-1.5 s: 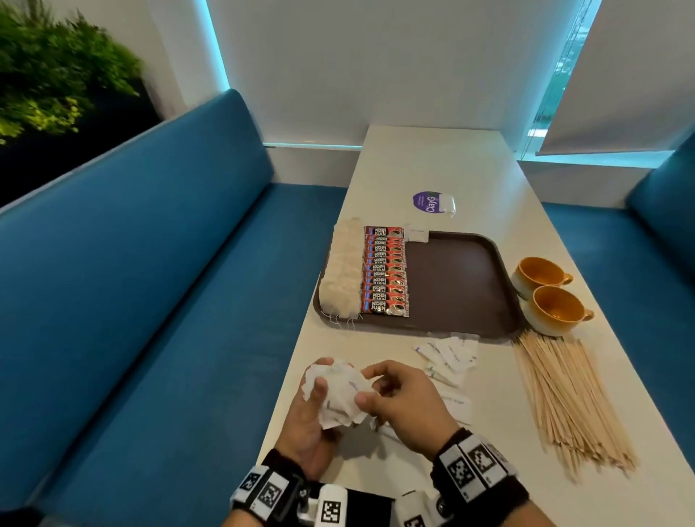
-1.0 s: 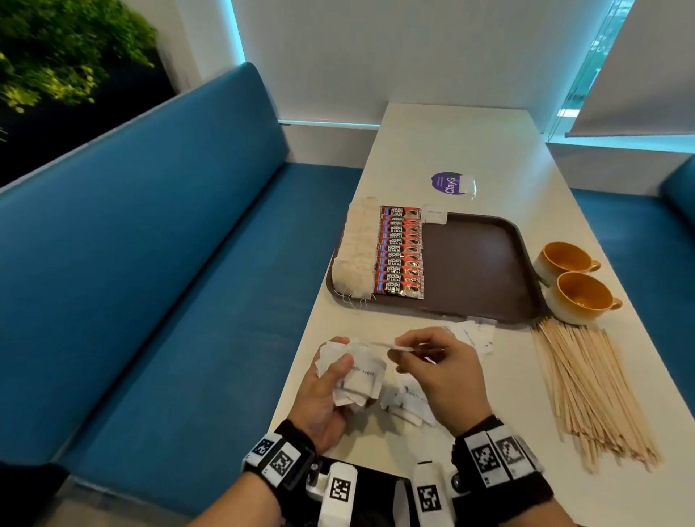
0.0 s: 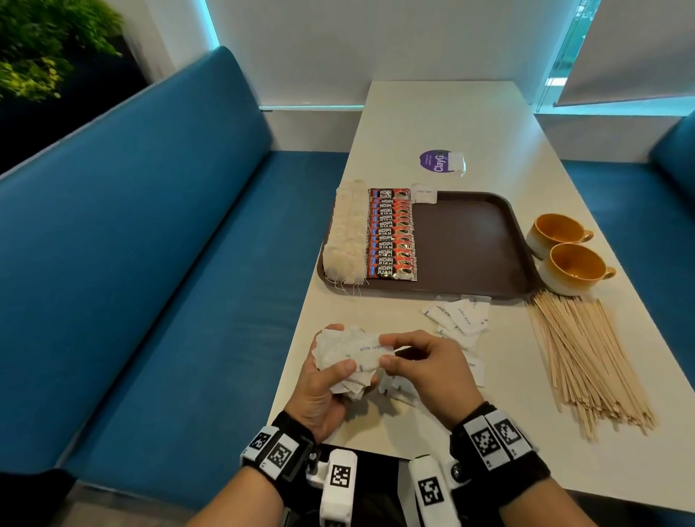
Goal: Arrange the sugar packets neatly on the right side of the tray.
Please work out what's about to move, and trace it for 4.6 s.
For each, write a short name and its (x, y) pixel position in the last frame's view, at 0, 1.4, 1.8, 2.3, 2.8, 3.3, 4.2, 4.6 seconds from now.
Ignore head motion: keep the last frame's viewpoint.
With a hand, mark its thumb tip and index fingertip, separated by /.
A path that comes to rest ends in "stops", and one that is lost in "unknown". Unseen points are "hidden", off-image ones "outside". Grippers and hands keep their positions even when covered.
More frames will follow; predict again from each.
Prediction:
white sugar packet: (368, 351) (434, 197) (429, 197) stops
white sugar packet: hidden hidden hidden hidden (352, 349) (371, 353) (371, 364) (378, 361)
right hand: (384, 363)/(383, 342) (440, 206)/(440, 192) unknown

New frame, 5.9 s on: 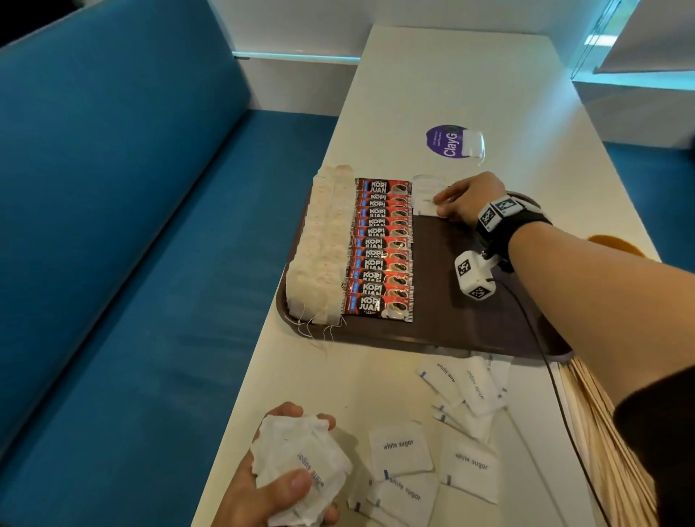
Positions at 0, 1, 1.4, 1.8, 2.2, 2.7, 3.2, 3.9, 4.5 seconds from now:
stack of white sugar packets: (299, 464) (295, 475) (298, 492) (298, 472) (299, 484) (327, 467) (320, 392) (327, 387) (327, 388)
white sugar packet: (311, 465) (313, 470) (349, 440) (324, 483) (332, 468) (356, 465) (422, 303) (430, 210) (436, 213)
left hand: (307, 469)/(307, 407) (322, 485)/(312, 421) (280, 483)/(316, 418) (320, 476)/(324, 416) (326, 494)/(317, 421) (337, 435)/(343, 411) (350, 403)/(341, 358) (355, 410)/(340, 363) (355, 407)/(350, 364)
right hand: (437, 212)/(437, 202) (340, 479)/(351, 445) (365, 460)/(375, 441) (338, 497)/(316, 495) (353, 485)/(344, 465) (371, 485)/(367, 443) (439, 321)/(443, 299) (436, 220)/(439, 209) (424, 297)/(426, 287)

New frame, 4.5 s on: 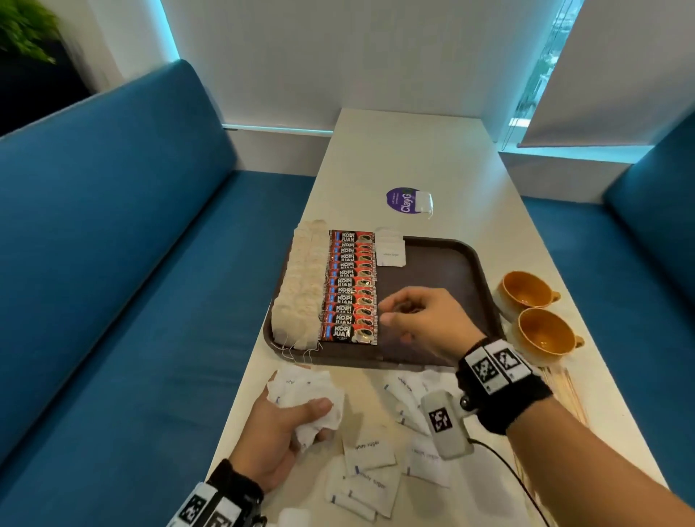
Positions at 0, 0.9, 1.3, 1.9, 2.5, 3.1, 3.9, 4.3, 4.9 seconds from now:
white sugar packet: hidden (335, 412) (352, 366) (331, 408) (333, 405) (400, 293) (388, 263) (388, 270) (388, 270)
white sugar packet: hidden hidden hidden hidden hidden (322, 411) (322, 402) (323, 404) (359, 377)
left hand: (330, 412)/(326, 379) (326, 411)/(312, 379) (314, 396)/(309, 374) (321, 412)/(314, 373) (323, 411)/(315, 373) (326, 417)/(316, 381) (324, 414)/(318, 379) (321, 422)/(319, 378) (323, 406)/(315, 380)
right hand: (382, 320)/(383, 312) (348, 418)/(347, 399) (371, 371)/(373, 368) (351, 402)/(338, 399) (349, 420)/(346, 384) (408, 297)/(406, 288) (399, 266)/(403, 263) (341, 384)/(347, 373) (381, 381)/(381, 381)

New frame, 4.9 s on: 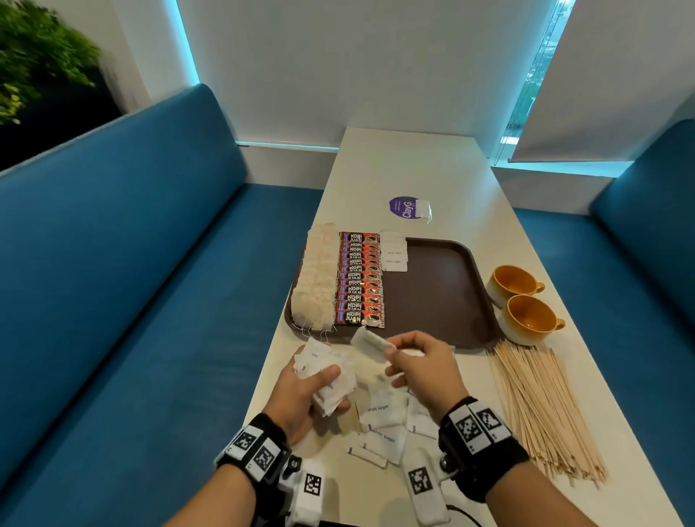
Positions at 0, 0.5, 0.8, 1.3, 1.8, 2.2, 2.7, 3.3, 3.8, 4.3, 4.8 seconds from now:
white sugar packet: (371, 343) (348, 379) (351, 381) (347, 372) (345, 384) (374, 331) (394, 261) stops
white sugar packet: hidden hidden hidden hidden hidden hidden hidden hidden (342, 367) (374, 357) (345, 384)
left hand: (341, 370)/(331, 355) (343, 377)/(334, 353) (344, 378)/(333, 352) (335, 391)/(333, 350) (337, 371)/(330, 352) (332, 374)/(328, 351) (339, 386)/(335, 354) (344, 386)/(334, 353) (349, 377)/(333, 353) (334, 373)/(326, 350) (341, 383)/(325, 351)
right hand: (389, 350)/(389, 350) (367, 382)/(354, 373) (359, 386)/(351, 372) (366, 386)/(353, 362) (358, 397)/(351, 372) (386, 349)/(384, 329) (403, 269)/(401, 261) (403, 257)/(403, 256) (350, 388)/(353, 368) (375, 366)/(366, 355) (353, 383)/(346, 374)

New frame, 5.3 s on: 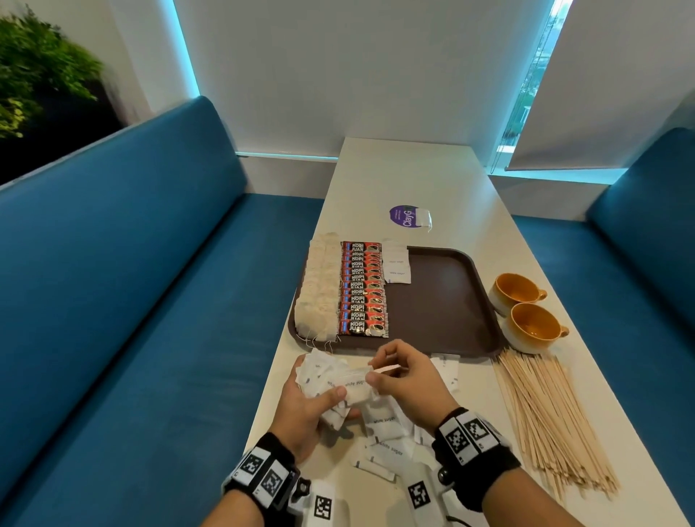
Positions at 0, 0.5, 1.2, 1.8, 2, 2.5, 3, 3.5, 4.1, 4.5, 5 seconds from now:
stack of white sugar packets: (326, 384) (328, 386) (329, 385) (331, 382) (331, 383) (332, 395) (338, 403) (341, 399) (346, 395) (342, 377) (330, 389)
white sugar packet: (356, 387) (353, 398) (417, 264) (396, 279) (397, 278) (401, 279) (401, 279) (401, 279) (401, 279) (401, 279) hidden
white sugar packet: hidden hidden (341, 393) (343, 387) (343, 388) (357, 391) (374, 403) (377, 398) (373, 399) (376, 365) (402, 277)
left hand: (350, 393)/(329, 361) (338, 375)/(332, 361) (344, 384)/(334, 362) (342, 382)/(338, 363) (343, 399)/(336, 364) (356, 401)/(335, 370) (368, 404)/(343, 379) (351, 377)/(348, 376) (364, 387)/(355, 373) (357, 361)/(363, 362) (351, 385)/(345, 376)
right hand: (368, 378)/(374, 367) (370, 409)/(359, 388) (425, 275)/(425, 263) (401, 288)/(401, 281) (406, 283)/(406, 277) (363, 401)/(365, 380) (386, 410)/(384, 382) (394, 401)/(390, 388) (385, 412)/(380, 386) (392, 382)/(389, 353) (413, 292)/(409, 277)

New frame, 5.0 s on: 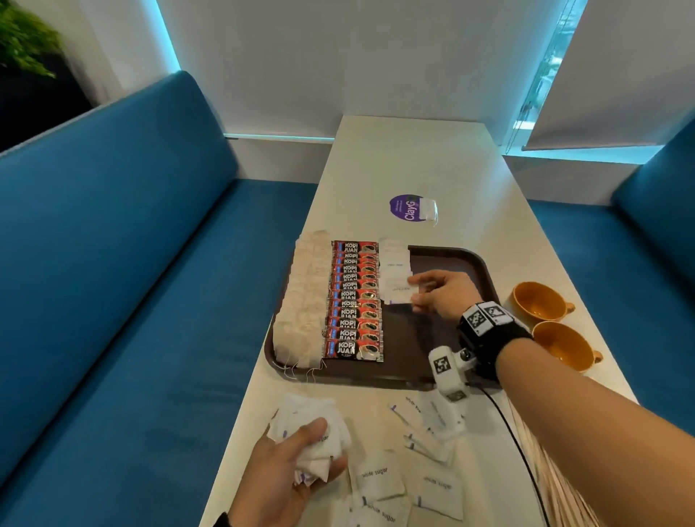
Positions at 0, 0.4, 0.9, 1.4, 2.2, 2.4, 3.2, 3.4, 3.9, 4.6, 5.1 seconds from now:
white sugar packet: hidden hidden hidden (342, 419) (353, 437) (380, 411) (343, 434) (349, 443) (339, 445) (403, 305) (398, 305)
left hand: (333, 432)/(328, 414) (333, 434)/(329, 412) (334, 427)/(337, 424) (338, 443)/(341, 428) (330, 422)/(334, 414) (343, 435)/(335, 416) (341, 458)/(338, 429) (341, 445)/(336, 419) (323, 427)/(331, 416) (331, 474)/(335, 431) (332, 470)/(336, 425)
right hand: (413, 305)/(409, 287) (403, 304)/(399, 291) (331, 437)/(342, 407) (352, 440)/(361, 424) (357, 435)/(362, 432) (382, 412)/(395, 412) (364, 437)/(356, 422) (355, 459)/(347, 431) (352, 473)/(348, 438) (413, 313)/(411, 301) (414, 290)/(416, 290)

